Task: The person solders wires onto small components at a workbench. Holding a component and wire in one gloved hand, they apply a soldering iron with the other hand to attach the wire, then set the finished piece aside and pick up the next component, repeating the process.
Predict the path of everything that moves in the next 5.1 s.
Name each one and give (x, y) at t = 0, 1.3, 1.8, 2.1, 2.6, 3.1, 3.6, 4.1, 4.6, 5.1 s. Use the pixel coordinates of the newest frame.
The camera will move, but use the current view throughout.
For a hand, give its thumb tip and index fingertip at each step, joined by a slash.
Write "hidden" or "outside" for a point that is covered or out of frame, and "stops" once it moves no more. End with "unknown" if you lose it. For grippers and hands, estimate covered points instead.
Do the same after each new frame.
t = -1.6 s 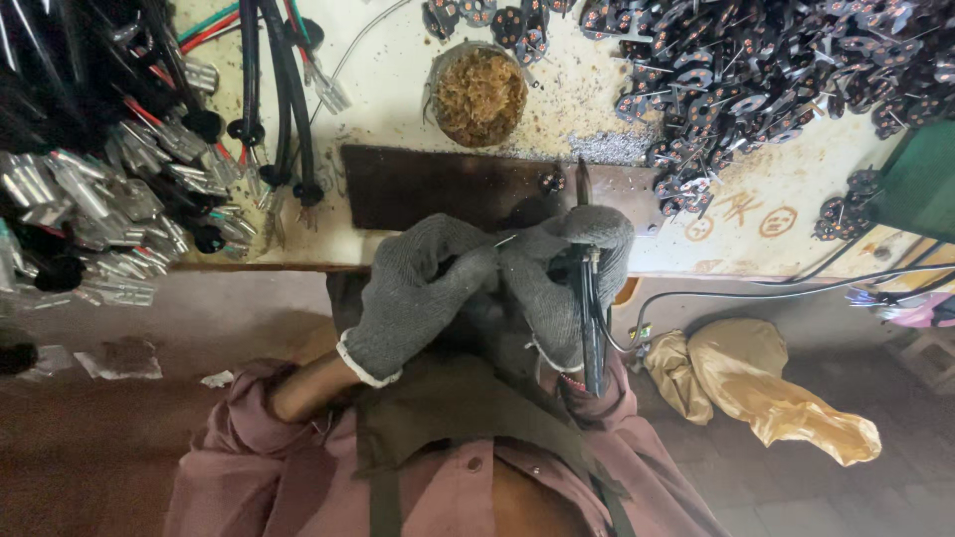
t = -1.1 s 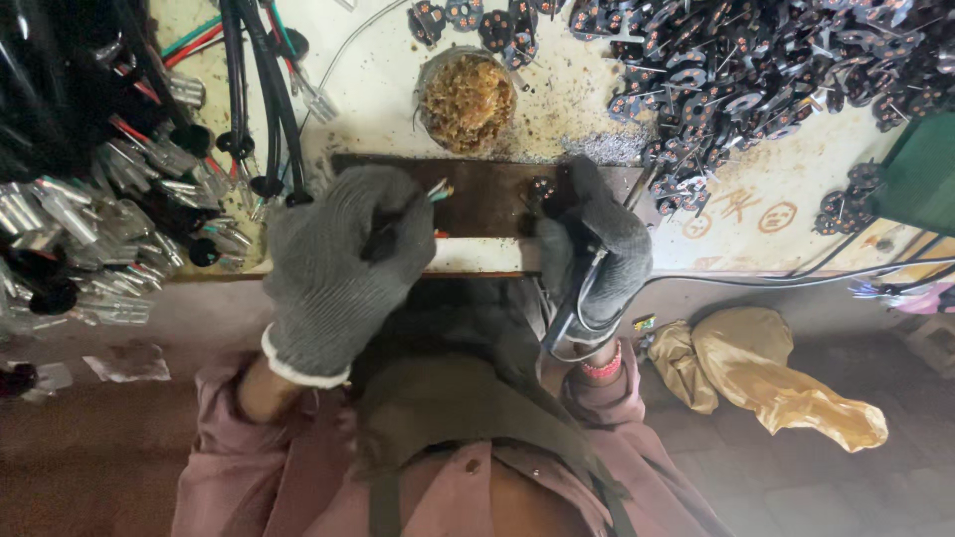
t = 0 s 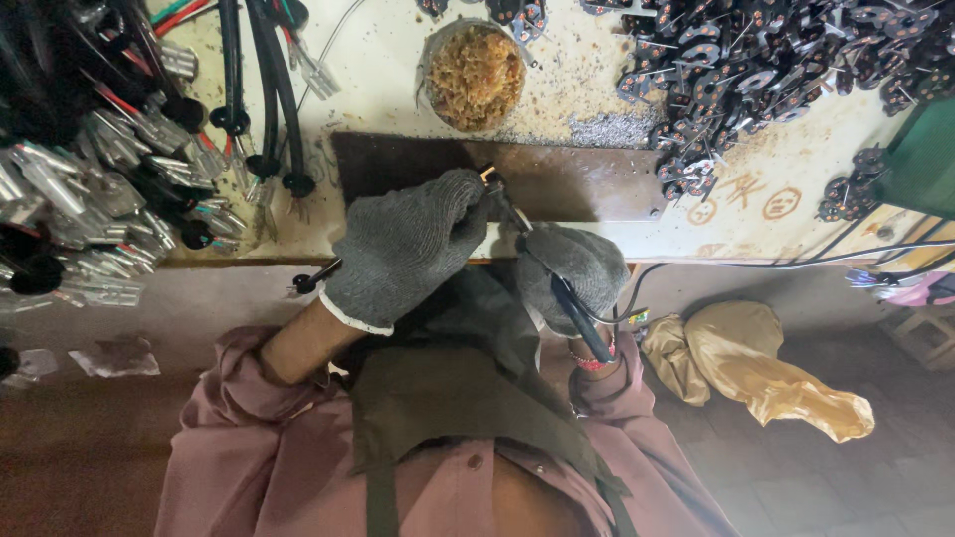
soldering iron: (555, 280) (557, 273) (551, 274) (551, 272) (635, 275) (607, 286) (562, 280) (588, 273) (588, 269) (597, 263)
black cable with coloured wires: (340, 264) (339, 257) (338, 257) (340, 254) (335, 260) (341, 262) (343, 271) (490, 211) (478, 219) (484, 219)
small round black switch component: (491, 180) (495, 177) (494, 176) (494, 176) (492, 182) (497, 192) (491, 176) (513, 174) (492, 183) (486, 176)
left hand: (480, 209)/(474, 190) (487, 207)/(479, 197) (479, 205)/(479, 191) (481, 209)/(476, 197) (482, 215)/(481, 195) (489, 217)/(479, 207) (491, 187)/(471, 184) (506, 216)/(481, 188) (488, 241)/(484, 222) (486, 238)/(483, 227)
right hand: (525, 270)/(535, 247) (522, 260)/(535, 244) (514, 263)/(537, 239) (513, 265)/(531, 241) (607, 258)/(610, 231) (564, 251)/(585, 231) (502, 235)/(524, 215) (516, 243)/(550, 219) (522, 249)/(577, 211) (524, 242)/(571, 212)

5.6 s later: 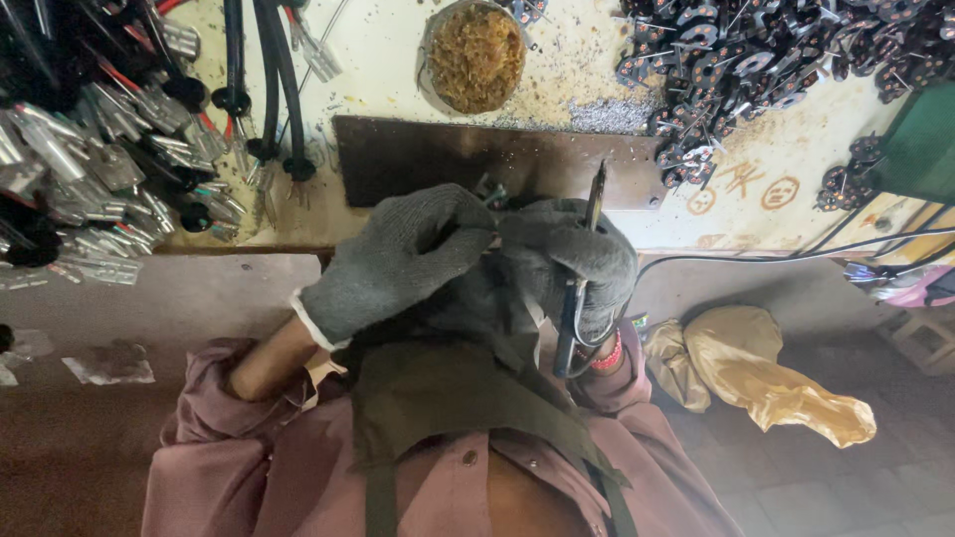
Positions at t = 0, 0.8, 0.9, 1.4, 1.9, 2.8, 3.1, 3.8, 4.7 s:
soldering iron: (579, 268) (595, 256) (588, 253) (589, 235) (554, 244) (555, 233) (579, 244) (528, 280) (543, 280)
black cable with coloured wires: (485, 231) (501, 218) (499, 209) (414, 32) (484, 205) (330, 260) (327, 262) (325, 254) hidden
small round black switch component: (489, 191) (509, 186) (497, 181) outside (497, 175) (501, 171) (504, 184) (499, 178) (501, 174)
left hand: (480, 240)/(480, 227) (490, 240)/(494, 228) (493, 230)/(496, 222) (444, 43)/(433, 41) (478, 216)/(468, 198) (482, 199)/(477, 178) (485, 193)/(479, 179) (490, 216)/(492, 185) (491, 197)/(479, 182)
right hand: (516, 259)/(548, 235) (531, 225)/(572, 193) (530, 225)/(569, 195) (533, 202)/(573, 191) (503, 213)/(522, 194) (491, 205)/(520, 168) (515, 218)/(527, 192) (514, 274)/(518, 244) (515, 256)/(527, 241)

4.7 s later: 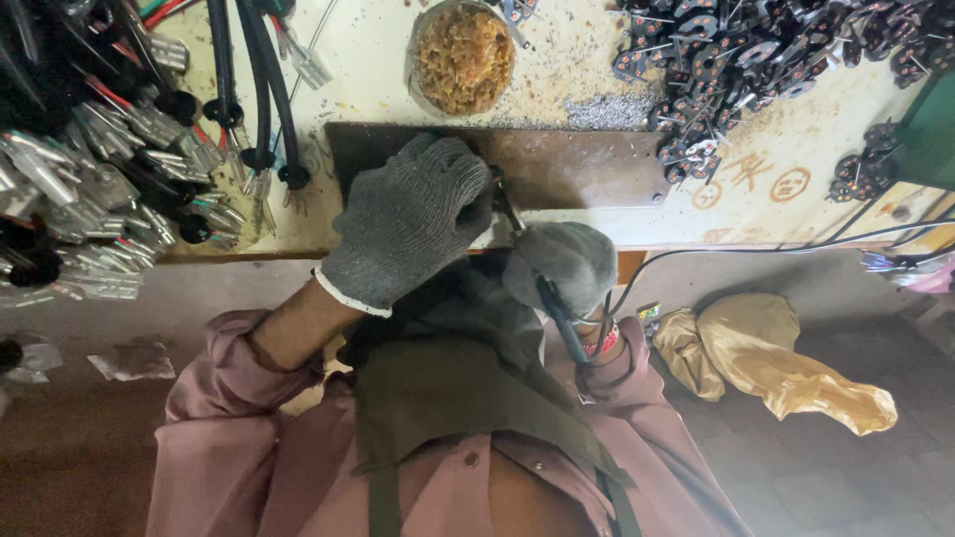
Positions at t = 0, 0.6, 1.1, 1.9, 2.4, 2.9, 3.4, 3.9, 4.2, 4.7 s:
soldering iron: (542, 280) (541, 271) (543, 271) (626, 260) (632, 244) (542, 249) (619, 298) (549, 250) (602, 261) (618, 224)
black cable with coloured wires: hidden hidden (322, 263) hidden hidden hidden hidden hidden (444, 202) hidden
small round black switch component: (495, 176) (499, 173) (498, 176) (464, 170) (461, 169) (462, 166) (487, 178) (504, 179) (512, 179) hidden
small round black switch component: hidden hidden hidden hidden (575, 166) (566, 156) (558, 150) stops
left hand: (486, 199)/(473, 185) (487, 199)/(474, 185) (486, 205)/(473, 187) (449, 181)/(439, 186) (452, 183)/(441, 179) (448, 183)/(442, 178) (473, 192)/(464, 188) (506, 228)/(499, 190) (427, 231)/(417, 202) (616, 337)/(710, 347)
right hand: (514, 257)/(525, 242) (515, 256)/(526, 236) (517, 260)/(523, 236) (602, 196)/(582, 209) (572, 176)/(628, 158) (543, 211)/(540, 174) (595, 240)/(595, 233) (524, 214)/(528, 210) (573, 217)/(565, 188) (595, 215)/(597, 197)

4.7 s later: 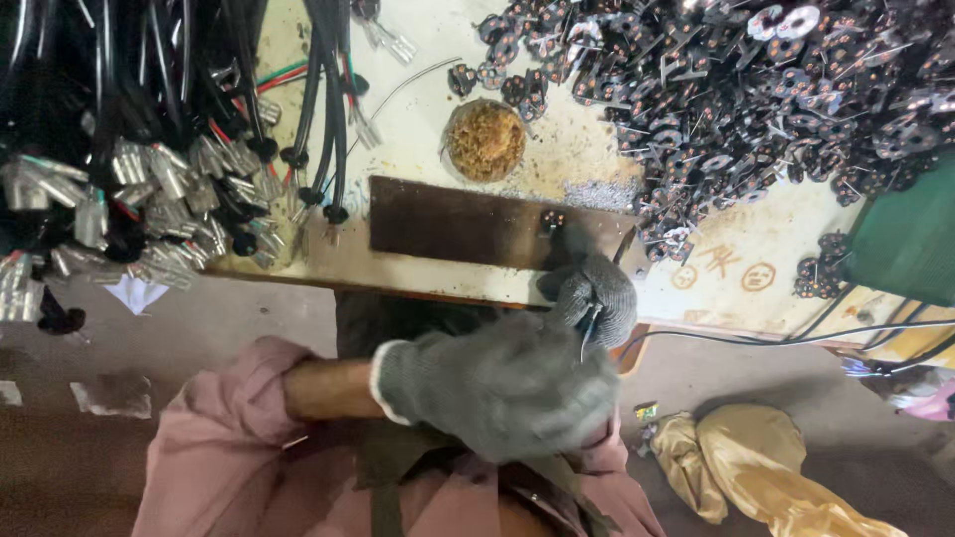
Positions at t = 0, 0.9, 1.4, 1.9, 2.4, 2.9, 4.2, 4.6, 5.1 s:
soldering iron: (600, 295) (544, 333) (565, 310) (567, 328) (567, 330) (581, 326) (575, 288) (544, 291) (548, 337)
black cable with coloured wires: (337, 116) (438, 307) (479, 270) (486, 264) (476, 266) (472, 271) (458, 163) (471, 233) (476, 236)
small round black switch component: (554, 222) (554, 222) (554, 222) (554, 222) (554, 222) (554, 222) (535, 233) (505, 232) (501, 230)
left hand: (582, 382)/(659, 390) (476, 320)/(479, 299) (469, 283)/(474, 262) (464, 294)/(484, 268) (466, 270)/(471, 263) (472, 276)/(472, 262) (470, 164)/(453, 149) (467, 239)/(460, 227) (483, 253)/(481, 236)
right hand: (579, 284)/(583, 270) (537, 281)/(557, 273) (511, 288)/(555, 261) (502, 296)/(542, 286) (507, 285)/(540, 272) (543, 301)/(557, 282) (521, 253)/(568, 240) (503, 257)/(529, 235) (528, 325)/(540, 306)

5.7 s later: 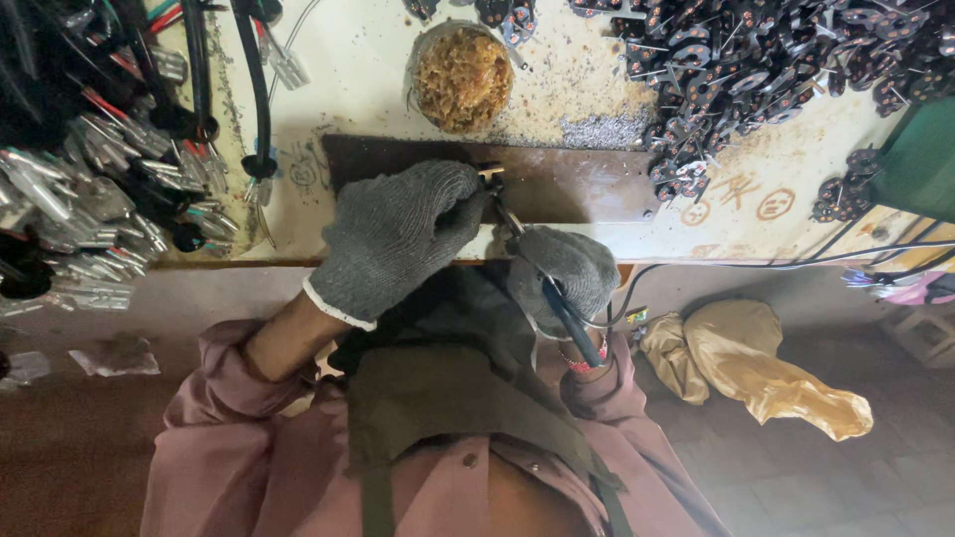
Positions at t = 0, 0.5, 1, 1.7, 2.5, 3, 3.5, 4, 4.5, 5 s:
soldering iron: (548, 283) (540, 290) (543, 285) (539, 287) (542, 282) (598, 317) (613, 297) (567, 256) (533, 295) (557, 270)
black cable with coloured wires: (466, 194) hidden hidden hidden (301, 267) (304, 278) (318, 262) (327, 263) (339, 279) (474, 201)
small round black switch component: (491, 179) (491, 178) (493, 177) (495, 178) (497, 181) (468, 191) (482, 191) (490, 189) (485, 180) (483, 172)
left hand: (478, 209)/(474, 190) (476, 232)/(483, 187) (478, 223)/(479, 190) (478, 208)/(479, 187) (482, 208)/(480, 188) (461, 205)/(449, 207) (474, 207)/(462, 201) (477, 206)/(457, 193) (478, 195)/(466, 189) (468, 238)/(480, 210)
right hand: (515, 258)/(525, 247) (507, 263)/(518, 255) (514, 266)/(526, 249) (509, 259)/(517, 252) (509, 260)/(523, 246) (558, 280)/(579, 248) (568, 266)/(572, 255) (521, 198)/(531, 181) (476, 268)/(499, 249) (509, 244)/(527, 224)

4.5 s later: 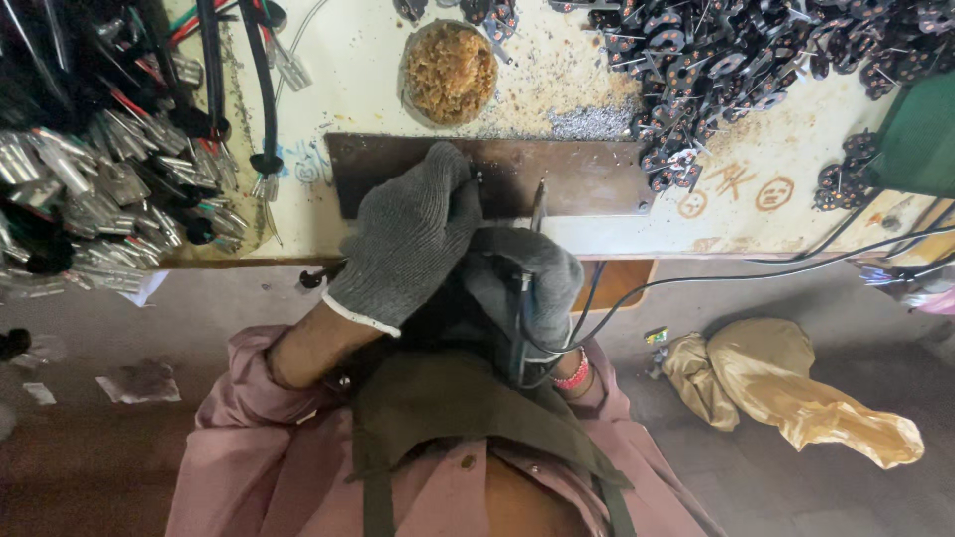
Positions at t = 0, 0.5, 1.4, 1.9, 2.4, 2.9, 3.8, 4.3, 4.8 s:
soldering iron: (527, 283) (551, 259) (573, 254) (591, 242) (535, 249) (531, 247) (536, 239) (538, 237) (537, 279)
black cable with coloured wires: (334, 268) (465, 191) (481, 221) (387, 66) (479, 227) (483, 204) (486, 208) (482, 197) (478, 187)
small round black switch component: (476, 173) (471, 162) (477, 182) (358, 14) (483, 184) (490, 183) (490, 176) (487, 178) (484, 191)
left hand: (469, 186)/(456, 180) (459, 226)/(469, 197) (468, 232)/(469, 227) (397, 95)/(385, 85) (475, 237)/(471, 222) (474, 213)/(466, 197) (481, 212)/(472, 202) (471, 192)/(459, 186) (472, 195)/(459, 184)
right hand: (470, 259)/(491, 237) (503, 236)/(519, 214) (512, 227)/(562, 201) (538, 203)/(574, 193) (489, 228)/(513, 199) (482, 226)/(508, 191) (484, 218)/(506, 179) (494, 209)/(506, 176) (509, 255)/(518, 245)

